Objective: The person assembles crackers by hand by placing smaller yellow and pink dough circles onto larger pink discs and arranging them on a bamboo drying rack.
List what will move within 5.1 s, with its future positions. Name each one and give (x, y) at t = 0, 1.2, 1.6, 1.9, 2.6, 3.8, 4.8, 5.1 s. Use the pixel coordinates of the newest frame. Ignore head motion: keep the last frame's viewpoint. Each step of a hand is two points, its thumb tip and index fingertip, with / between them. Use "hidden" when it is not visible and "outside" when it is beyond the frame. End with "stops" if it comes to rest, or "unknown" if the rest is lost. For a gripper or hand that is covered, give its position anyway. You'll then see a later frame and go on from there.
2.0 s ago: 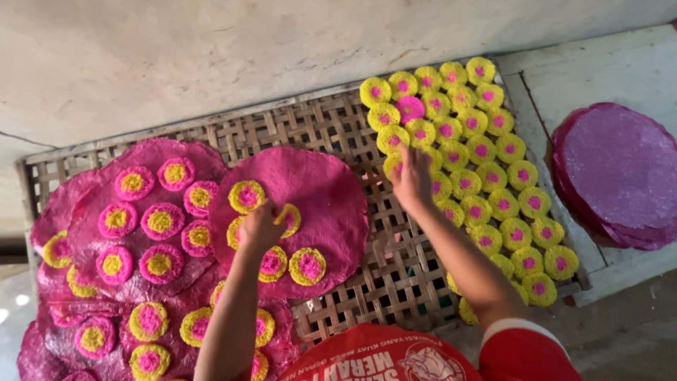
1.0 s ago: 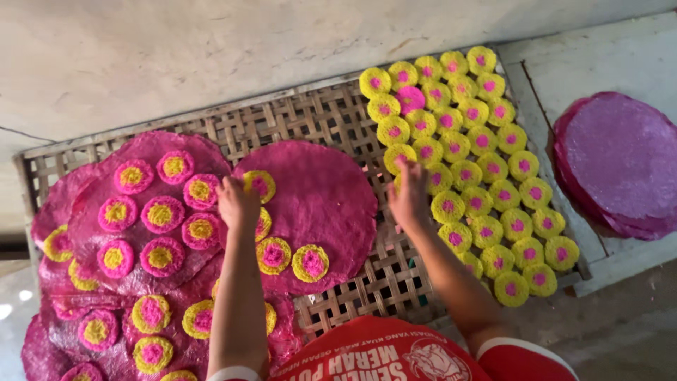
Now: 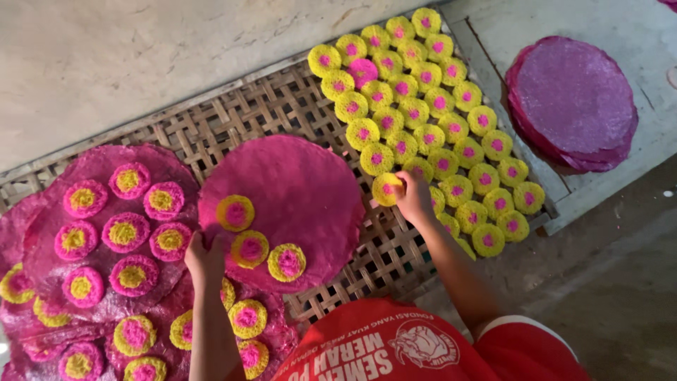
round magenta mesh sheet: (281, 213) (269, 211) (269, 211) (269, 211) (278, 211) (309, 196) (594, 76) (548, 94)
yellow cracker with pink center: (387, 189) (394, 171) stops
yellow cracker with pink center: (235, 213) (395, 215) (405, 199) stops
yellow cracker with pink center: (287, 262) (278, 258) (274, 263) (303, 278) (413, 238) (422, 220) stops
yellow cracker with pink center: (250, 249) (250, 249) (250, 249) (250, 249) (250, 249) (465, 257) (458, 248) (458, 248)
left hand: (218, 235)/(214, 237) (283, 259)/(279, 233) (285, 259)/(268, 245) (311, 290)/(295, 271) (226, 255)/(210, 250) (304, 227)/(292, 216) (361, 243)/(339, 231) (349, 242)/(329, 231)
right hand: (393, 184)/(397, 175) (395, 212)/(401, 204) (364, 221)/(367, 211) (317, 262)/(309, 263) (418, 236)/(423, 223) (462, 255)/(467, 235) (634, 115)/(658, 105) (617, 125)/(643, 134)

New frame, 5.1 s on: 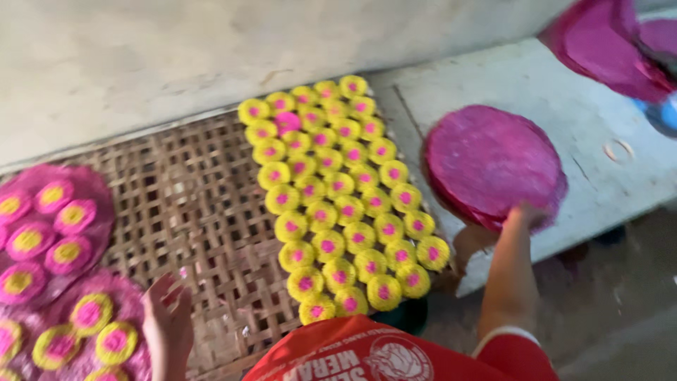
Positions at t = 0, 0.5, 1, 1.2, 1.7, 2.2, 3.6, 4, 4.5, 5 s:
round magenta mesh sheet: (37, 235) (37, 235) (65, 224) (56, 224) (121, 247) (122, 253) stops
pink cracker with yellow center: (53, 195) (53, 195) (53, 195) (53, 195) (53, 195) (121, 213) (213, 113) stops
pink cracker with yellow center: (11, 205) (11, 205) (11, 205) (11, 205) (11, 205) (96, 249) (95, 207) (203, 138) (210, 133) (210, 133)
pink cracker with yellow center: (75, 216) (75, 216) (75, 216) (75, 216) (75, 216) (75, 216) (75, 216) (75, 216) (176, 213) (218, 168)
pink cracker with yellow center: (29, 240) (29, 240) (29, 240) (29, 240) (29, 240) (29, 240) (29, 240) (29, 240) (29, 240) (139, 238)
left hand: (187, 292)/(169, 279) (71, 322)/(43, 315) (12, 299)/(2, 301) outside (102, 338)/(111, 320) (94, 253)/(75, 239) (100, 218)/(106, 214) (139, 212)/(122, 192) (148, 209)/(135, 201) (144, 233)/(134, 210)
right hand: (525, 194)/(556, 205) (215, 230)/(210, 221) (101, 218)/(120, 201) (99, 217)/(113, 207) (173, 196)/(164, 183) (99, 219)/(99, 220) (114, 187)/(116, 199) (216, 135)/(217, 133) (182, 168)/(193, 166) (226, 171)/(227, 168)

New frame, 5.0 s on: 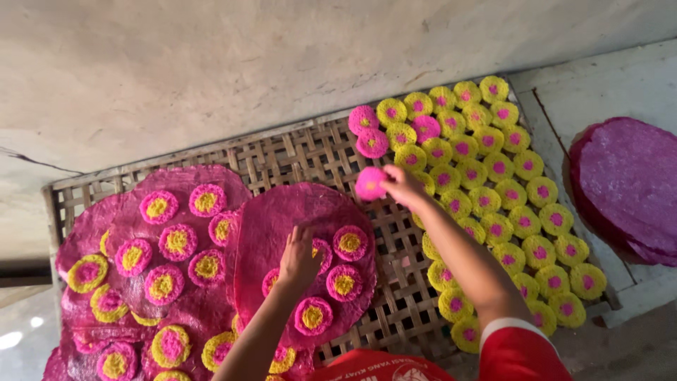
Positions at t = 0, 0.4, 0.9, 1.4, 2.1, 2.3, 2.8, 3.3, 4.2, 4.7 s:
round magenta mesh sheet: (301, 262) (301, 262) (301, 262) (304, 266) (286, 262) (280, 277) (279, 270) (286, 252) (327, 242) (308, 246)
pink cracker with yellow center: (370, 183) (379, 173) (376, 166) stops
pink cracker with yellow center: (316, 255) (315, 263) (359, 270) (389, 195) (385, 190) stops
pink cracker with yellow center: (273, 284) (273, 284) (273, 284) (273, 284) (348, 250) (388, 227) (392, 219) stops
pink cracker with yellow center: (350, 242) (350, 242) (350, 242) (350, 242) (350, 242) (350, 242) (326, 248) (347, 211) (403, 276) (417, 250)
left hand: (322, 250)/(313, 227) (317, 259)/(298, 246) (344, 281)/(327, 273) (255, 307)/(229, 295) (231, 311)/(229, 295) (231, 312)/(203, 303) (326, 288)/(307, 269) (308, 296)/(302, 294) (269, 262)/(238, 246) (240, 282)/(237, 280)
right hand: (382, 188)/(380, 183) (382, 167)/(391, 149) (359, 268)/(353, 262) (392, 192)/(393, 181) (352, 248)/(350, 239) (392, 223)/(393, 215) (331, 265)/(327, 256) (357, 213)/(355, 211) (406, 279)/(404, 269) (419, 258)/(425, 244)

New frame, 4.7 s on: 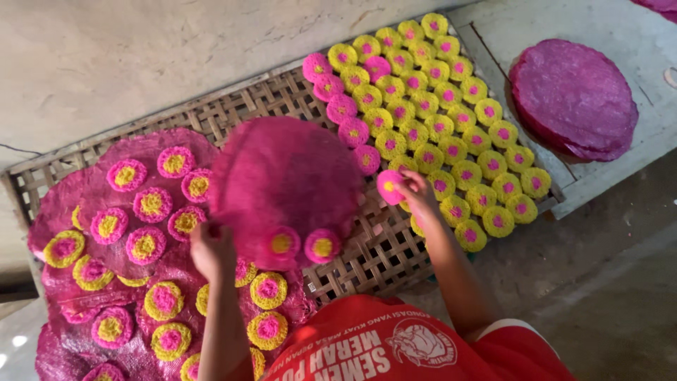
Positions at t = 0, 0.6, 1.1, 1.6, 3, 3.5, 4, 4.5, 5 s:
round magenta mesh sheet: (286, 190) (261, 195) (261, 195) (261, 195) (370, 202) (590, 98) (552, 96) stops
pink cracker with yellow center: (391, 186) (374, 184) (374, 173) stops
pink cracker with yellow center: (323, 247) (323, 247) (341, 247) (380, 221) hidden (384, 188) stops
pink cracker with yellow center: (281, 243) (281, 243) (281, 243) (259, 255) hidden (396, 212) stops
yellow cracker with pink center: (268, 290) (268, 290) (268, 290) (268, 290) (268, 290) (268, 290) (268, 290) (267, 270) (328, 260)
left hand: (222, 230)/(218, 229) (301, 248)/(288, 226) (317, 252)/(301, 237) (259, 240)/(241, 244) (427, 251)/(422, 233) (347, 273)/(337, 271) (304, 293)/(281, 286) (261, 270)/(244, 270) (314, 280)/(297, 268)
right hand: (393, 186)/(397, 174) (373, 183)/(376, 166) (344, 244)/(343, 233) (385, 206)/(389, 192) (411, 188)/(395, 183) (620, 118)/(631, 115) (584, 102)/(619, 107) (369, 230)/(364, 219) (340, 254)/(334, 249)

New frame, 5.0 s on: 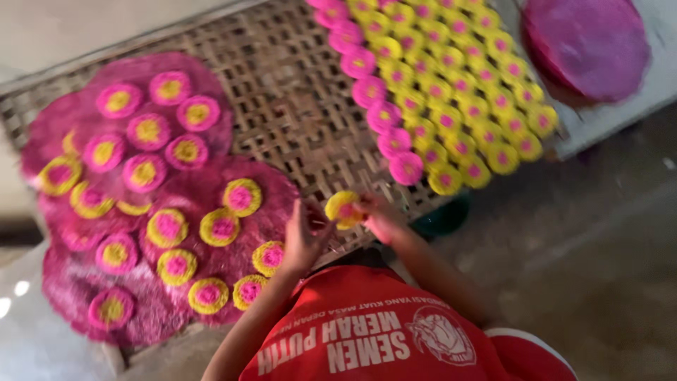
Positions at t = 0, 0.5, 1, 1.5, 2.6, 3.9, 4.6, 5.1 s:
round magenta mesh sheet: (224, 241) (224, 241) (224, 241) (224, 241) (225, 190) (221, 177) stops
yellow cracker with pink center: (344, 210) (419, 192) stops
yellow cracker with pink center: (241, 197) (244, 196) (309, 191) (323, 38) (289, 3) stops
yellow cracker with pink center: (167, 228) (167, 228) (167, 228) (167, 228) (167, 228) (307, 29) stops
yellow cracker with pink center: (177, 267) (177, 267) (177, 267) (177, 267) (157, 192) (197, 147) (278, 93) (323, 56)
yellow cracker with pink center: (220, 226) (220, 226) (220, 226) (220, 226) (220, 226) (220, 226) (220, 226) (234, 183)
left hand: (334, 222)/(318, 211) (247, 203)/(222, 192) (310, 197)/(293, 184) (190, 204)/(163, 193) (176, 174)/(147, 166) (194, 145)/(179, 144) (249, 125)/(225, 106) (225, 184)/(209, 182)
right hand: (356, 203)/(349, 199) (421, 191)/(431, 177) (325, 190)/(314, 192) (317, 39)/(318, 29) (232, 103)/(223, 93) (310, 26)/(311, 12) (284, 83)/(280, 82) (325, 51)/(325, 29)

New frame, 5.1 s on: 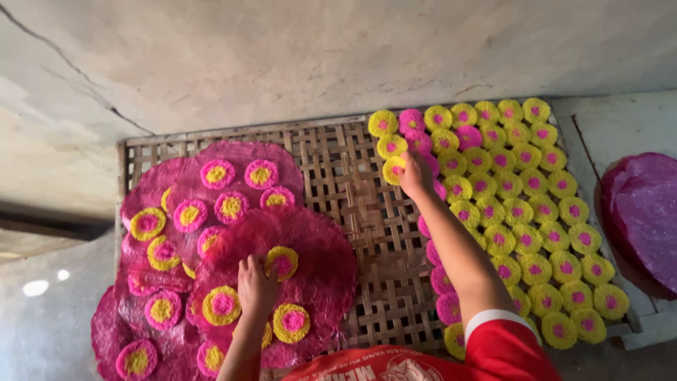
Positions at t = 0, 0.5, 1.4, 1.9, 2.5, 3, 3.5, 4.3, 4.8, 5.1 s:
round magenta mesh sheet: (273, 286) (273, 286) (273, 286) (273, 286) (273, 286) (311, 279) (325, 273) (282, 259) (281, 261) (282, 269)
yellow cracker with pink center: (280, 264) (339, 254) (397, 195) stops
yellow cracker with pink center: (291, 323) (291, 323) (301, 313) (386, 242) (389, 222) (396, 224) stops
yellow cracker with pink center: (221, 306) (221, 306) (221, 306) (242, 298) (242, 298) (298, 297) (318, 298) (406, 248) stops
yellow cracker with pink center: (262, 333) (262, 333) (262, 333) (262, 333) (262, 333) (262, 333) (262, 333) (262, 333) (362, 294) (404, 291)
left hand: (273, 265)/(259, 260) (340, 269)/(324, 250) (309, 313)/(294, 302) (253, 298)/(233, 286) (236, 308)/(229, 300) (282, 324)/(244, 295) (270, 297)/(270, 291) (253, 302)/(258, 292) (245, 299)/(250, 295) (234, 306)/(239, 308)
right hand: (400, 167)/(406, 150) (344, 246)/(340, 242) (341, 294)/(337, 295) (394, 236)/(393, 232) (382, 228)/(387, 212) (301, 301)/(298, 291) (329, 296)/(328, 288) (365, 255)/(373, 248) (372, 281)/(377, 277) (419, 274)/(424, 270)

